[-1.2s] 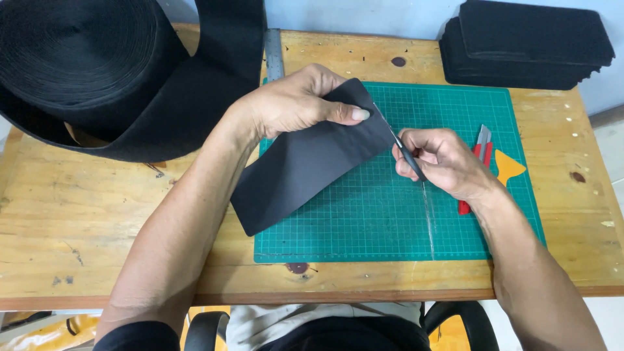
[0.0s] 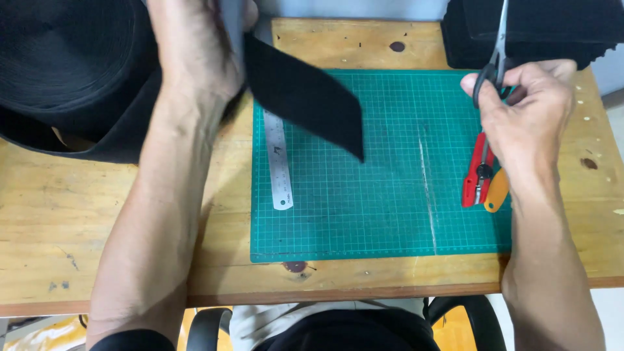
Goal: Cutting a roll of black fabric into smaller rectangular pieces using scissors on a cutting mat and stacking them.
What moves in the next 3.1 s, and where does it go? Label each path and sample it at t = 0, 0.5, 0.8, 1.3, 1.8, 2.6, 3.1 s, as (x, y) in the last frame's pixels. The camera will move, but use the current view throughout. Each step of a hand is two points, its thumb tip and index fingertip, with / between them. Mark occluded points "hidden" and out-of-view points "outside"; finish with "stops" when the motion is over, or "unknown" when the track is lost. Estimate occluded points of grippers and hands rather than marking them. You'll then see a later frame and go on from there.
black rectangular fabric piece: (288, 86) (186, 81) (188, 70) (221, 60) (260, 72) (302, 99) (326, 129)
black-handled scissors: (497, 60) (489, 71) (482, 79) (445, 107) stops
orange plastic scraper: (498, 189) (498, 189) (498, 189) (498, 189) (498, 189) (548, 174) (551, 111)
left hand: outside (268, 3)/(267, 7) (254, 44)/(256, 47) outside outside/(272, 8) (249, 31)/(314, 22) (282, 97)/(301, 77)
right hand: (468, 75)/(490, 84) (466, 81)/(497, 88) (461, 92)/(500, 83) (445, 127)/(446, 124) (475, 106)/(478, 95) (549, 190)/(563, 172) (548, 126)/(568, 148)

